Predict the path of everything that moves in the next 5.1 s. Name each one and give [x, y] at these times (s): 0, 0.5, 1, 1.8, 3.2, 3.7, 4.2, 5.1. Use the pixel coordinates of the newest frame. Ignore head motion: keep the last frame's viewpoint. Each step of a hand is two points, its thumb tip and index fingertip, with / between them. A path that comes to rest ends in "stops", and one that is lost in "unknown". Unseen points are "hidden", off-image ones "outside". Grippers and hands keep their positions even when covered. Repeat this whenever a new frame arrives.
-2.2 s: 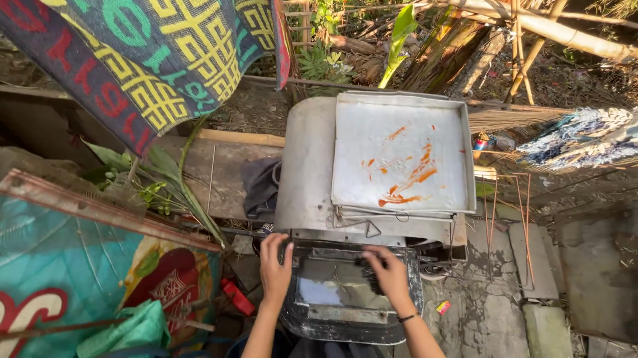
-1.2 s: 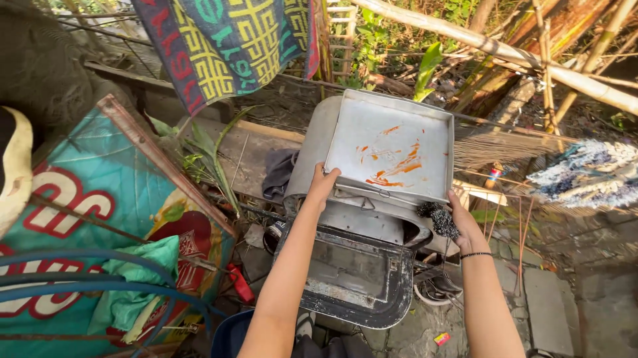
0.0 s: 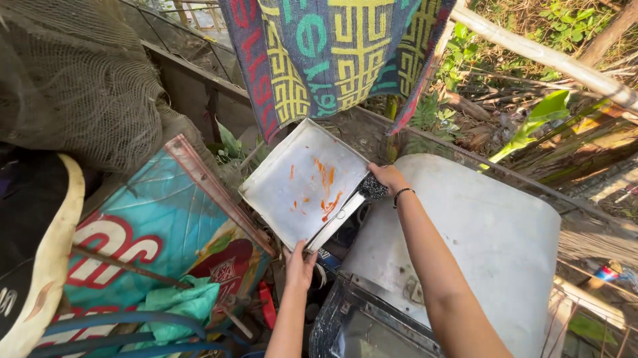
stack of stained metal baking trays: [307, 185] [304, 179] [306, 184] [315, 182] [315, 196] [320, 198] [323, 203] [323, 203]
metal stovetop oven with glass door: [444, 268] [444, 268] [444, 268] [444, 268] [444, 268] [444, 268] [444, 268] [430, 283]
dark steel wool scrubber: [373, 187] [374, 187] [372, 188] [378, 183] hidden [387, 213] [499, 325] hidden
left hand: [303, 241]/[291, 236] [308, 233]/[287, 230] [313, 236]/[292, 235] [317, 224]/[300, 221] [321, 241]/[303, 237] [328, 244]/[316, 241] [341, 301]/[335, 283] [325, 329]/[317, 321]
right hand: [368, 164]/[371, 178] [372, 166]/[374, 176] [368, 168]/[374, 175] [379, 164]/[383, 166] [377, 184]/[378, 183] [378, 196]/[380, 186] [519, 297]/[511, 283] outside

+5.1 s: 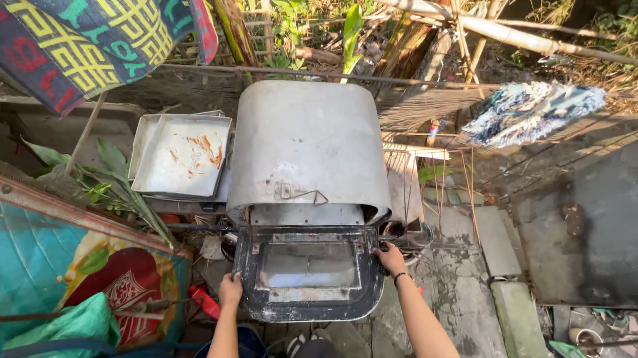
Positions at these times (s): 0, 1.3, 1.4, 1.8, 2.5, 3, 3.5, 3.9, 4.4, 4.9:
dark steel wool scrubber: hidden hidden hidden hidden hidden hidden hidden hidden [388, 294] [400, 308]
left hand: [241, 265]/[234, 264] [226, 266]/[226, 268] [226, 266]/[226, 268] [225, 264]/[225, 266] [222, 262]/[220, 265] [215, 262]/[215, 265] [215, 262]/[215, 265] [219, 259]/[218, 264] [216, 253]/[215, 257] [199, 255]/[203, 256]
right hand: [372, 249]/[384, 240] [384, 242]/[388, 240] [383, 241]/[387, 238] [382, 246]/[388, 229] [391, 247]/[399, 235] [410, 239]/[414, 241] [394, 237]/[400, 239] [392, 258]/[402, 252] [384, 262]/[376, 262] [400, 266]/[390, 268]

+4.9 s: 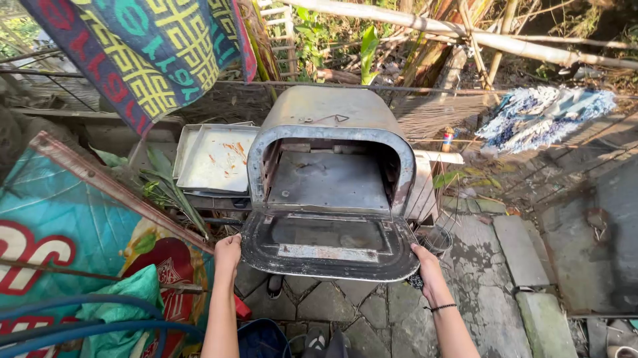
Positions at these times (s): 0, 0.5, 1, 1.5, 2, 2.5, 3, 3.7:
metal stovetop oven with glass door: [329, 174] [329, 176] [332, 180] [333, 176] [328, 168] [322, 166] [329, 162] [331, 147]
dark steel wool scrubber: [415, 280] [423, 275] [428, 261] [441, 256] [475, 232] hidden hidden hidden
left hand: [239, 232]/[241, 235] [223, 228]/[230, 235] [243, 223]/[254, 219] [242, 232]/[251, 222] [244, 228]/[252, 222] [243, 230]/[248, 217] [217, 157]/[205, 148] [271, 141]/[261, 111]
right hand: [414, 243]/[405, 245] [424, 242]/[414, 243] [428, 230]/[418, 235] [434, 227]/[424, 235] [453, 201]/[458, 210] [393, 140]/[404, 116] [388, 129]/[399, 109] [391, 114]/[402, 97]

